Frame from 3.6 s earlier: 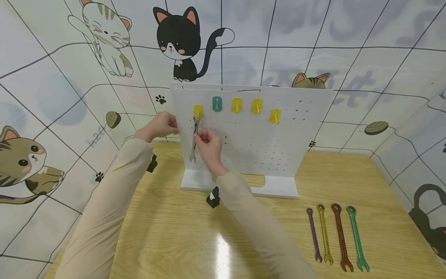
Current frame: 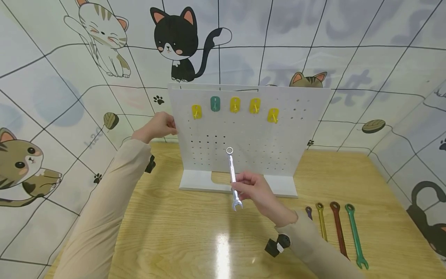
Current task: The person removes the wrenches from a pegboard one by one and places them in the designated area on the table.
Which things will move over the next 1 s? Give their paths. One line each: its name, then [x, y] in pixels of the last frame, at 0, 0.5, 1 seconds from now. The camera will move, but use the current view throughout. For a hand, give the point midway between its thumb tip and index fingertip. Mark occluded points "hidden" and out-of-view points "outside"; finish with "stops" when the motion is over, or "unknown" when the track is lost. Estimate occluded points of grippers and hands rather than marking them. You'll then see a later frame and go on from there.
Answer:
silver combination wrench: [233, 177] [252, 186] hidden
right hand: [236, 186] [254, 194] unknown

